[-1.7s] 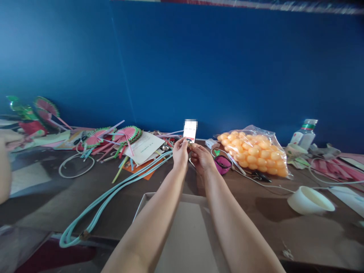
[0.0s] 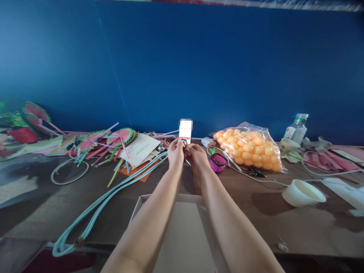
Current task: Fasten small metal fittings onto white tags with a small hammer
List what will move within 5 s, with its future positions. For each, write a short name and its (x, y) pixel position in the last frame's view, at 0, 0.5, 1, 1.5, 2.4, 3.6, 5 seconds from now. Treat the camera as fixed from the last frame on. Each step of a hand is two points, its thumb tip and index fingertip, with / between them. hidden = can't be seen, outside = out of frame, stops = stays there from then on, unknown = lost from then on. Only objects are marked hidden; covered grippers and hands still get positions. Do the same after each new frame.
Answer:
right hand: (186, 145)/(190, 147) (189, 142)/(191, 147) (189, 142)/(193, 147) (191, 141)/(193, 148) (189, 141)/(191, 148) (193, 138)/(190, 148) (197, 173)/(199, 169)

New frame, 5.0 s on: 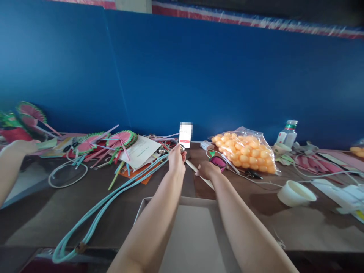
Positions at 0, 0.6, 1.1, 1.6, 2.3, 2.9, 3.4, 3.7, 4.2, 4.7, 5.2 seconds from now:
small wooden-handled hammer: (196, 170) (193, 165) (195, 147) (195, 147) (196, 148) stops
right hand: (197, 175)/(199, 171) (194, 170)/(197, 167) (199, 156)/(199, 152) (201, 157)/(201, 150) (201, 157)/(201, 152) stops

